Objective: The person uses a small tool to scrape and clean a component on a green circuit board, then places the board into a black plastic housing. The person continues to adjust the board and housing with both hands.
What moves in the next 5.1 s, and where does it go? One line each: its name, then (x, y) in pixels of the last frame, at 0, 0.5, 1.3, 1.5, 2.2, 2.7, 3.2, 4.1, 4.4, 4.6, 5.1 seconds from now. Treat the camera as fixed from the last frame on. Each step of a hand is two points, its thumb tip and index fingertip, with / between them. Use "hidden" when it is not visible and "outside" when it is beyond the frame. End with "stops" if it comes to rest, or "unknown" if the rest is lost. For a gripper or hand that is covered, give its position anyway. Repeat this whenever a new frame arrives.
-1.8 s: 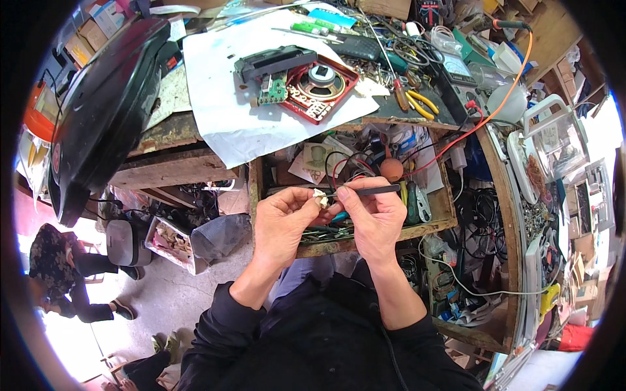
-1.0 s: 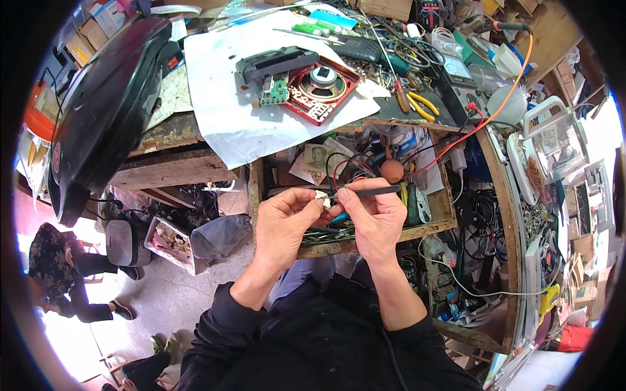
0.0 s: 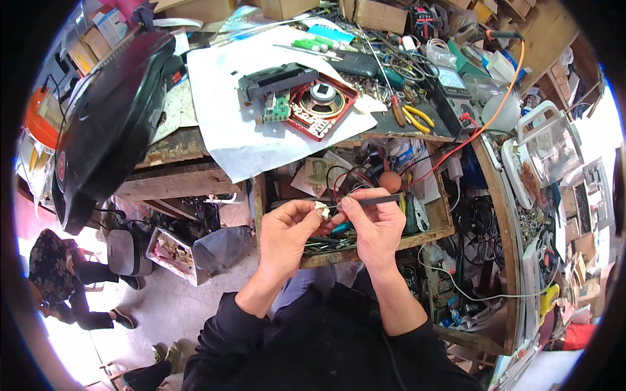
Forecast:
black tweezers: (370, 201) (373, 200) (369, 93) (347, 83) (333, 90) (329, 98) (326, 108) (323, 111) stops
left hand: (319, 210)/(323, 209) (319, 211)/(322, 210) (320, 207)/(319, 220) (326, 210)/(325, 222) (332, 216)/(329, 227) (334, 219)/(330, 228) unknown
right hand: (347, 202)/(351, 197) (351, 200)/(354, 196) (342, 96)/(345, 91) (319, 87)/(323, 85) (306, 98)/(309, 95) (305, 106)/(307, 101) (303, 115)/(302, 108) stops

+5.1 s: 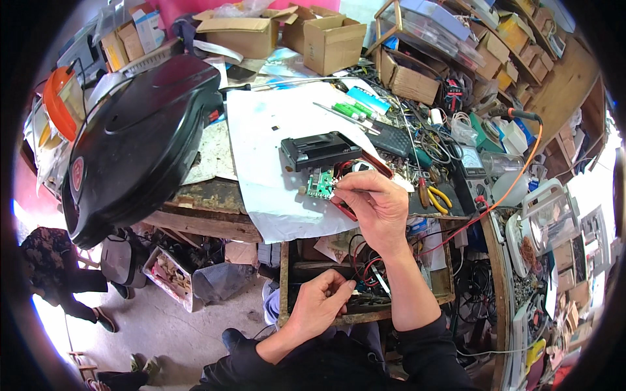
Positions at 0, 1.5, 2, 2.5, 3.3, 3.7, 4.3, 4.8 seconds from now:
black tweezers: (359, 190) (357, 182) (358, 180) (360, 179) (358, 181) (356, 182) (378, 178) (422, 167)
left hand: (352, 284)/(347, 292) (315, 203)/(311, 186) (314, 203)/(312, 187) (315, 204)/(312, 189) (316, 203)/(321, 186) (312, 204)/(321, 188) stops
right hand: (341, 193)/(342, 188) (338, 188)/(341, 182) (340, 186)/(342, 181) (339, 186)/(343, 181) (340, 187)/(341, 182) (339, 188)/(340, 182) (359, 181)/(360, 175) (406, 162)/(407, 159)

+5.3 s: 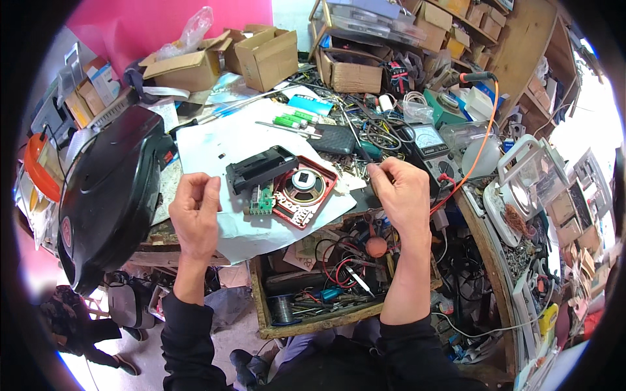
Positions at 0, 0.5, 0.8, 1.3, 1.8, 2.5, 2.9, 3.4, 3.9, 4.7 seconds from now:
black tweezers: (366, 156) (363, 179) (361, 192) (361, 192) (361, 192) hidden hidden hidden hidden hidden
silver metal tweezers: (359, 281) (359, 281) (359, 281) (357, 274) (362, 267) (304, 192) (305, 189) (303, 192) (302, 194) (300, 197)
left hand: (215, 180)/(213, 185) (204, 173)/(204, 180) (208, 170)/(208, 178) (218, 174)/(219, 179) (242, 194)/(238, 197) (262, 219)/(244, 212) stops
right hand: (373, 168)/(381, 174) (357, 185)/(372, 185) (364, 181)/(377, 182) (372, 281)/(377, 277) (380, 274)/(383, 270) (290, 200)/(287, 189) (292, 198)/(291, 189) (289, 201)/(289, 195) stops

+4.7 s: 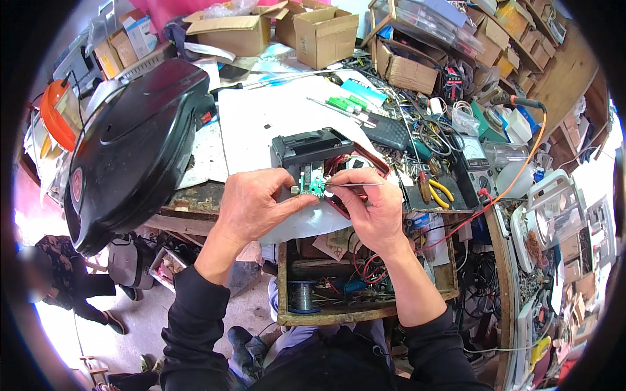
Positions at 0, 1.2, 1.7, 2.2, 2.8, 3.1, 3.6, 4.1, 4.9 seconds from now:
silver metal tweezers: (353, 185) (354, 184) (354, 183) (355, 182) (361, 181) (371, 177) (360, 178) (361, 175) (367, 178)
right hand: (337, 189)/(340, 179) (337, 188)/(338, 180) (338, 187)/(339, 180) (338, 187)/(340, 180) (340, 184)/(344, 178) (349, 179)/(354, 171) (342, 179)/(348, 173) stops

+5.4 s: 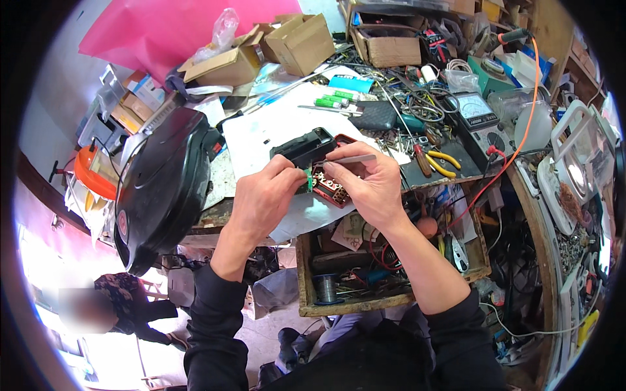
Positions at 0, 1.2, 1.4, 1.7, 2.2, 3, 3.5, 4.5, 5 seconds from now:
silver metal tweezers: (346, 160) (345, 161) (345, 161) (345, 162) (344, 164) (342, 172) stops
left hand: (300, 182)/(301, 177) (299, 187)/(303, 180) (300, 186)/(304, 178) (299, 187)/(303, 176) (265, 175)/(264, 166) (269, 174)/(270, 170) stops

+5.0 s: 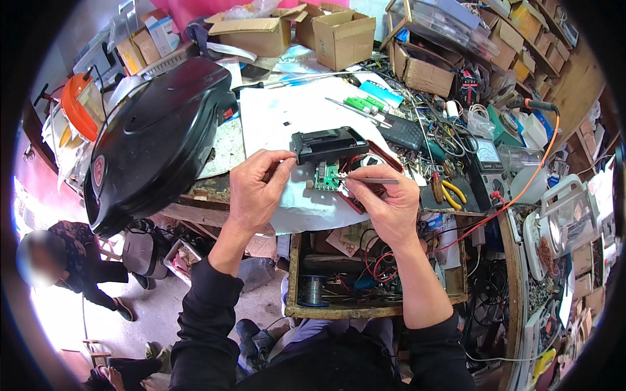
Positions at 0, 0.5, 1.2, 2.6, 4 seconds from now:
silver metal tweezers: (371, 180) (371, 179) (374, 176) (368, 175) (348, 168)
left hand: (291, 162)/(291, 157) (291, 162)/(292, 156) (255, 139)/(258, 135) (259, 143)/(255, 144) (316, 164)/(315, 167)
right hand: (352, 184)/(352, 177) (353, 182)/(354, 177) (355, 179)/(359, 173) (352, 180)/(355, 173) (358, 183)/(352, 156)

